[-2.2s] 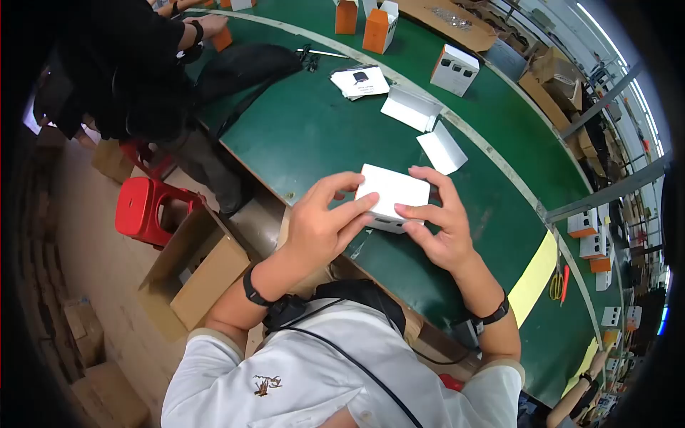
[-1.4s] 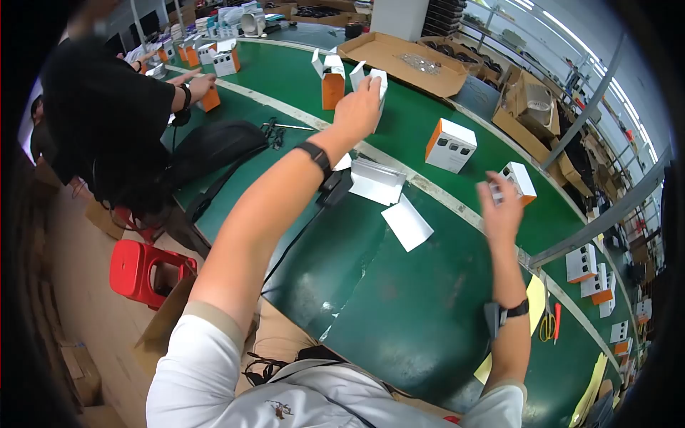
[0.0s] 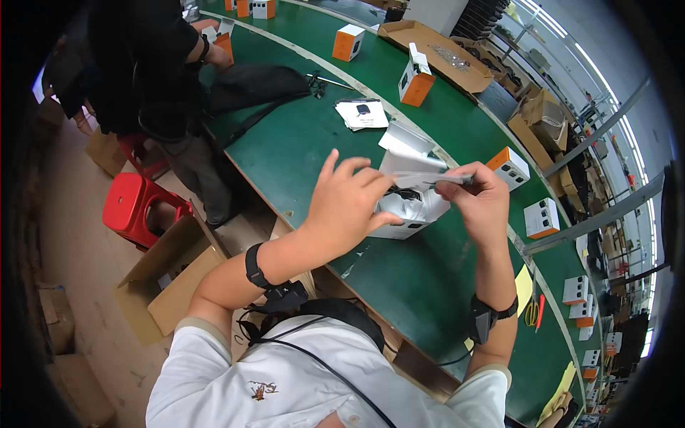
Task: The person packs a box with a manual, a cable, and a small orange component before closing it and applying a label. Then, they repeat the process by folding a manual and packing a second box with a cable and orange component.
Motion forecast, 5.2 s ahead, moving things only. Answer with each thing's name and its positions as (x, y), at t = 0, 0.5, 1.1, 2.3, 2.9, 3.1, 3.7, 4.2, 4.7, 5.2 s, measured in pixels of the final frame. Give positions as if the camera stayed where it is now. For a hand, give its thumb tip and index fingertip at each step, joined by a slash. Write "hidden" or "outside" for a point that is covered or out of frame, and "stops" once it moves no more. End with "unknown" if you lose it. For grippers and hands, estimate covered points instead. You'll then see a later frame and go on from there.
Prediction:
white and orange product box: (408, 211) (396, 204) (360, 153) (351, 131) (358, 128) (364, 127) (476, 129) stops
white and orange product box: (415, 80) (415, 80) (415, 80) (415, 80) (415, 80) (415, 80) (415, 80) (485, 139) (397, 151) (385, 143)
white paper manual: (428, 178) (412, 185) (370, 140) hidden hidden hidden hidden hidden hidden hidden
white paper manual: (363, 113) (363, 113) (363, 113) (363, 113) (363, 113) (363, 113) (363, 113) (347, 92) (390, 75) (426, 128)
left hand: (393, 212)/(392, 189) (379, 221)/(381, 199) (351, 186)/(354, 166) (342, 157)/(345, 136) (347, 148)/(357, 133) (344, 153)/(356, 136) (343, 173)/(351, 166) (376, 106)/(380, 97) (375, 75)/(374, 71) (398, 132)/(399, 126)
right hand: (438, 188)/(442, 179) (428, 189)/(427, 179) (389, 145)/(390, 140) (365, 158)/(371, 134) (369, 162)/(368, 146) (367, 176)/(363, 152) (463, 124)/(480, 109) (485, 165)/(501, 171) (381, 206)/(397, 184) (414, 133)/(419, 125)

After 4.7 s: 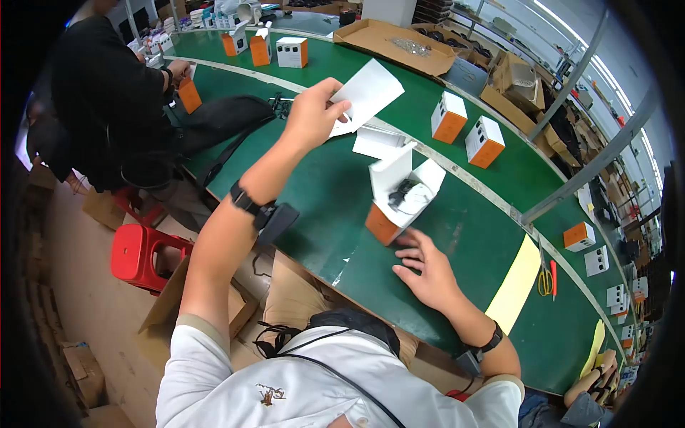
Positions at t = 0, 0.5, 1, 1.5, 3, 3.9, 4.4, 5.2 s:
white and orange product box: (400, 203) (387, 210) (382, 194) (377, 182) (365, 183) (363, 182) (360, 184) (367, 180)
white paper manual: (366, 95) (433, 164) (426, 153) (406, 163) (388, 165) (377, 170) (373, 173) hidden
left hand: (348, 104)/(346, 98) (400, 193)/(398, 180) (357, 203)/(358, 193) (351, 191)/(357, 181) (347, 197)/(353, 183) (354, 203)/(362, 190) (353, 199)/(365, 183) (367, 191)/(360, 178)
right hand: (394, 266)/(407, 234) (421, 185)/(424, 170) (400, 165)/(403, 151) (391, 163)/(392, 155) (386, 162)/(390, 155) (381, 171)/(383, 165) (378, 171)/(376, 170) (392, 198)/(393, 175)

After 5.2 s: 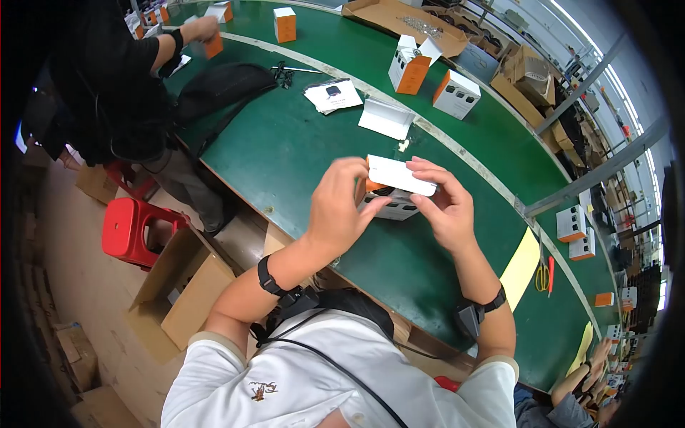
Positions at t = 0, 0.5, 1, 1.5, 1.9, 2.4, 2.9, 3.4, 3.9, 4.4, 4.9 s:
white and orange product box: (396, 189) (393, 190) (399, 189) (562, 153) (593, 229) stops
white and orange product box: (410, 67) (410, 67) (410, 67) (410, 67) (493, 102) (450, 161) (450, 166) (445, 181) (441, 196) stops
white paper manual: (335, 95) (335, 95) (335, 95) (335, 95) (335, 95) (385, 103) (429, 180) (483, 146) (459, 169) (446, 171) (435, 158)
left hand: (383, 193)/(377, 177) (381, 194)/(389, 178) (378, 204)/(393, 189) (372, 179)/(383, 166) (385, 119)/(387, 109) (375, 84)/(373, 82) (411, 178)/(419, 164) (421, 186)/(423, 175) (419, 205)/(417, 198) stops
right hand: (411, 201)/(415, 176) (416, 201)/(408, 186) (405, 213)/(402, 187) (542, 162)/(556, 159) (485, 119)/(512, 117) (442, 184)/(458, 158) (435, 193)/(444, 166) (486, 160)/(493, 150) (459, 172)/(467, 166) (449, 176)/(457, 169) (452, 161)/(455, 157)

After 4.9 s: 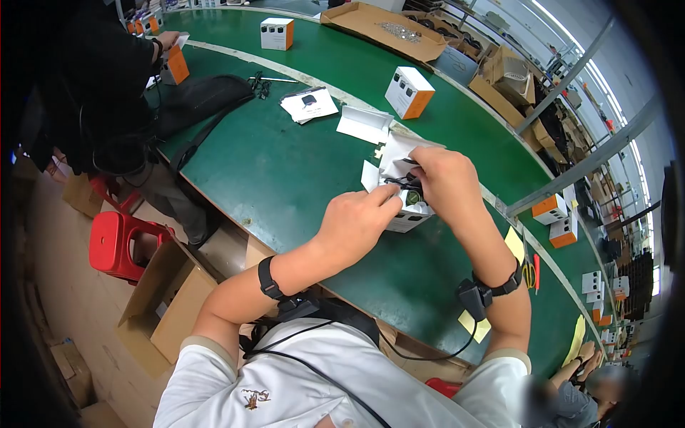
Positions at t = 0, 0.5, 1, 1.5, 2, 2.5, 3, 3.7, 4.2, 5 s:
white and orange product box: (407, 202) (400, 201) (396, 202) (405, 199) (408, 202) (406, 198) (412, 164) (558, 186) stops
white paper manual: (310, 104) (310, 104) (310, 104) (310, 104) (310, 104) (310, 104) (310, 104) (309, 102) (369, 170) (391, 164)
left hand: (384, 213)/(388, 205) (377, 212)/(386, 204) (378, 212)/(387, 203) (377, 210)/(392, 178) (384, 206)/(383, 188) (375, 203)/(389, 189) (360, 197)/(369, 172) (302, 118)/(302, 120) (353, 156)/(355, 156) (382, 162)/(380, 148)
right hand: (421, 168)/(425, 163) (412, 179)/(414, 170) (411, 182)/(411, 181) (443, 188)/(448, 163) (413, 211)/(422, 192) (407, 221)/(404, 201) (426, 186)/(439, 162) (439, 141)/(442, 131) (380, 174)/(384, 147) (391, 159)/(389, 160)

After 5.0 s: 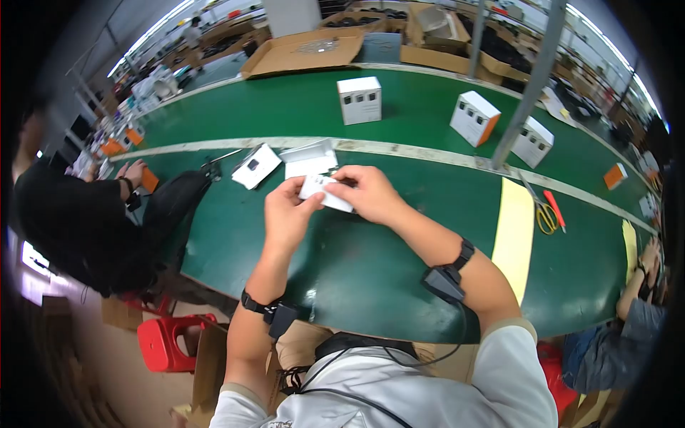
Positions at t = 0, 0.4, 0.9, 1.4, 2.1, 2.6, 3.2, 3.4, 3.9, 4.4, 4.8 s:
white paper manual: (326, 193) (331, 208) (321, 210) (327, 204) (287, 152) stops
white paper manual: (256, 166) (256, 166) (256, 166) (256, 166) (254, 168) (297, 172) (254, 215) (308, 214) (533, 232) (547, 220) (534, 223)
yellow label sheet: (515, 238) (515, 238) (515, 238) (515, 238) (515, 238) (515, 238) (515, 238) (515, 238) (485, 226) (495, 204) (492, 188)
yellow-handled scissors: (542, 210) (542, 210) (542, 210) (542, 210) (542, 210) (542, 210) (542, 210) (542, 210) (542, 210) (524, 195) (509, 185)
red utility knife: (554, 210) (554, 210) (554, 210) (554, 210) (554, 210) (554, 210) (554, 210) (554, 210) (532, 184) (527, 180) (528, 181)
left hand: (322, 193)/(317, 180) (324, 196)/(324, 194) (304, 193)/(304, 200) (300, 191)/(304, 198) (249, 186)/(247, 192) (261, 176)/(269, 176) (463, 285)/(487, 266) (482, 266)/(496, 240) (482, 295)/(487, 268) (510, 275)/(512, 241) (507, 260)/(509, 233)
right hand: (328, 187)/(332, 187) (328, 195)/(336, 200) (323, 200)/(328, 202) (330, 189)/(336, 200) (325, 164)/(335, 156) (298, 174)/(308, 169) (249, 201)/(254, 186) (324, 193)/(311, 180) (526, 201)/(531, 193) (536, 194)/(543, 188) (521, 200)/(526, 194)

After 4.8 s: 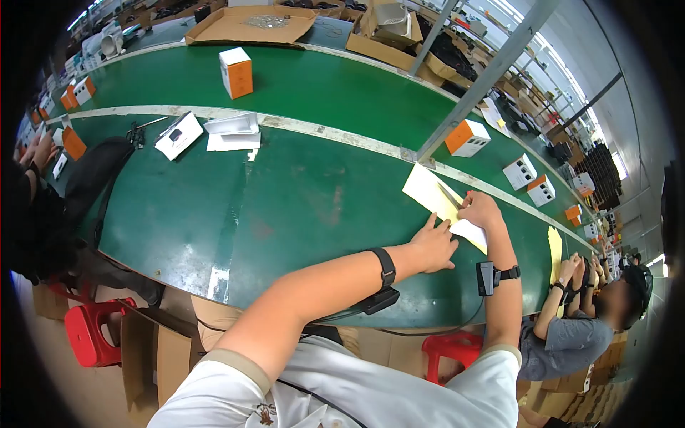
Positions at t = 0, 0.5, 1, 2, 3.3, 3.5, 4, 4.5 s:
white paper manual: (470, 233) (367, 178) (242, 162) (257, 193) (220, 141) stops
white paper manual: (179, 135) (179, 135) (179, 135) (179, 135) (176, 132) (175, 134) (237, 151) (232, 172)
left hand: (451, 266)/(452, 242) (368, 194)/(330, 153) (233, 159)/(233, 155) (252, 174)/(248, 179) (169, 153)/(171, 154) (170, 152)/(164, 152) (214, 149)/(224, 150) (224, 166)/(223, 157)
right hand: (462, 214)/(467, 208) (385, 141)/(385, 133) (269, 160)/(250, 146) (258, 176)/(261, 177) (266, 129)/(267, 130) (262, 135)/(263, 133) (248, 146)/(247, 128) (230, 166)/(230, 154)

